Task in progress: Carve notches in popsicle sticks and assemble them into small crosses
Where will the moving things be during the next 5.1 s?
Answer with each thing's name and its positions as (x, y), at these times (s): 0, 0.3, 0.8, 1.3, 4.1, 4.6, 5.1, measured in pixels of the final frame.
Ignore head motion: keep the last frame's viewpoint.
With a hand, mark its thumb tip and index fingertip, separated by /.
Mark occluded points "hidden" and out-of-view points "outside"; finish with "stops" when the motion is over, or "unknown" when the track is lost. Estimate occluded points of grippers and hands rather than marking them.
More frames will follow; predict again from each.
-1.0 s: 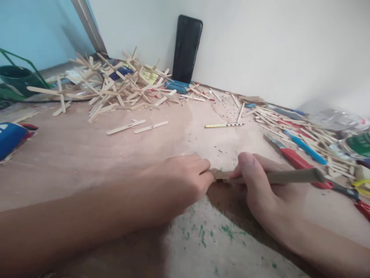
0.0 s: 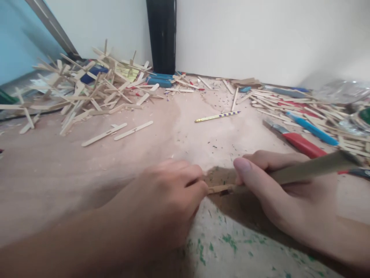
wooden-handled carving knife: (280, 176) (269, 180) (264, 192) (263, 192) hidden hidden hidden
wooden popsicle stick: (210, 190) (212, 188) (216, 189) (215, 189) (228, 221) stops
left hand: (197, 190)/(198, 207) (198, 191)/(196, 207) (190, 198)/(193, 211) (193, 196)/(198, 205) (203, 217)/(224, 237) (200, 212)/(212, 237) (209, 212)/(212, 236)
right hand: (232, 157)/(245, 194) (218, 168)/(236, 196) (213, 190)/(225, 208) (207, 204)/(215, 197) unknown

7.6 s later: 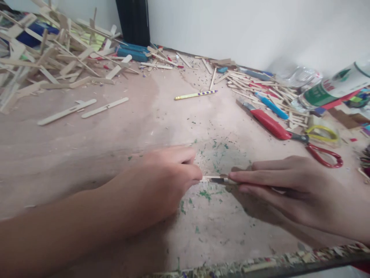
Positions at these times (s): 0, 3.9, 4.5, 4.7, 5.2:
wooden-handled carving knife: (263, 186) (277, 177) (270, 116) (266, 124) (272, 137)
wooden popsicle stick: (204, 178) (207, 181) (196, 161) (198, 170) (200, 170)
left hand: (193, 173)/(199, 184) (185, 182)/(189, 184) (187, 161)/(186, 166) (182, 166)/(187, 173) unknown
right hand: (247, 181)/(227, 179) (265, 171)/(257, 165) (256, 123)/(251, 118) (249, 126)/(248, 133) (238, 140)/(233, 148)

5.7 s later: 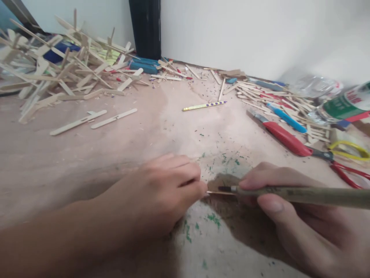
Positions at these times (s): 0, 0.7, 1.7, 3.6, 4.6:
wooden-handled carving knife: (289, 195) (276, 197) (276, 200) hidden hidden
left hand: (200, 189)/(202, 199) (192, 188)/(199, 201) (189, 190)/(191, 204) stops
right hand: (252, 189)/(240, 186) (239, 194)/(229, 196) (234, 193)/(222, 200) unknown

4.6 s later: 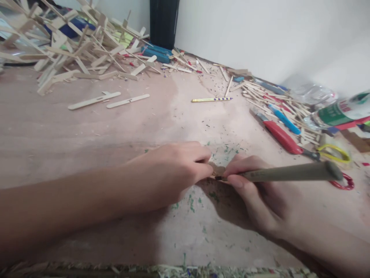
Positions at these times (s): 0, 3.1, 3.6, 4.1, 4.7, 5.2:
wooden-handled carving knife: hidden hidden hidden (298, 192) (280, 181) (269, 186)
left hand: (196, 172)/(198, 184) (204, 175)/(205, 186) (210, 183)/(210, 187) (209, 179)/(207, 186) (200, 178)/(200, 188) (194, 183)/(195, 190)

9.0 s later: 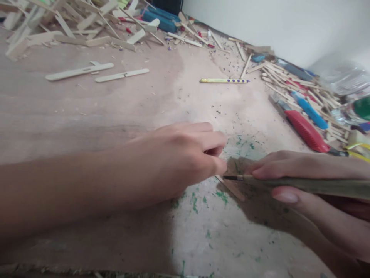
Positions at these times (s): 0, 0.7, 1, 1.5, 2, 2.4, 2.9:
wooden-handled carving knife: (304, 185) (307, 165) (302, 172) (300, 187) (299, 187) (298, 190) (305, 164)
left hand: (207, 162)/(205, 179) (200, 161)/(205, 179) (203, 162)/(203, 181) (197, 161)/(202, 181) (196, 159)/(203, 181) (194, 160)/(203, 181) (205, 161)/(197, 187)
right hand: (266, 186)/(255, 173) (260, 173)/(252, 173) (265, 173)/(260, 173) (265, 188)/(252, 183) (267, 189)/(255, 183) (266, 193)/(250, 186) (258, 167)/(250, 161)

